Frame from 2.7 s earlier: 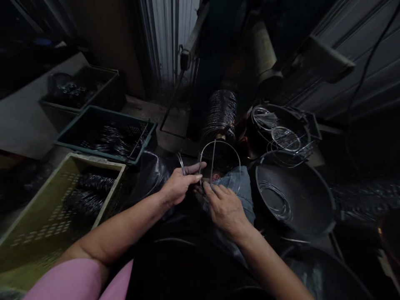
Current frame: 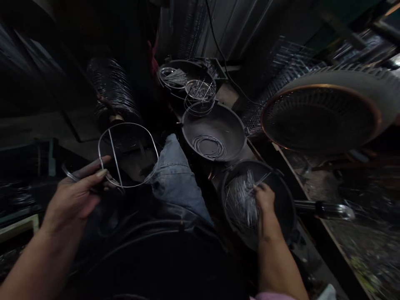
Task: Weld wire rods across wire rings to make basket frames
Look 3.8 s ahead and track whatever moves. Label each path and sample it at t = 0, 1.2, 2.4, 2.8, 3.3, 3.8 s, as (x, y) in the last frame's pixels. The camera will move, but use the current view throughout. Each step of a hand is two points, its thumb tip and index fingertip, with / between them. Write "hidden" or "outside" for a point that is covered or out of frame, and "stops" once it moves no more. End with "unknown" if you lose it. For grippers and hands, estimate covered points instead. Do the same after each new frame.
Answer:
wire ring with crossbars: (128, 155) (97, 165) (94, 148) (91, 146) (87, 146) (122, 184)
small bunch of short wire rods: (70, 174) (23, 190) (21, 174) (20, 171) (23, 167) (93, 194)
few straight wire rods: hidden (109, 159) (101, 146) (98, 142) (95, 138) (144, 180)
left hand: (112, 172)/(109, 156) (64, 182)/(77, 165) (60, 166)/(70, 152) (56, 163)/(68, 149) (55, 160)/(67, 145) (113, 194)/(119, 177)

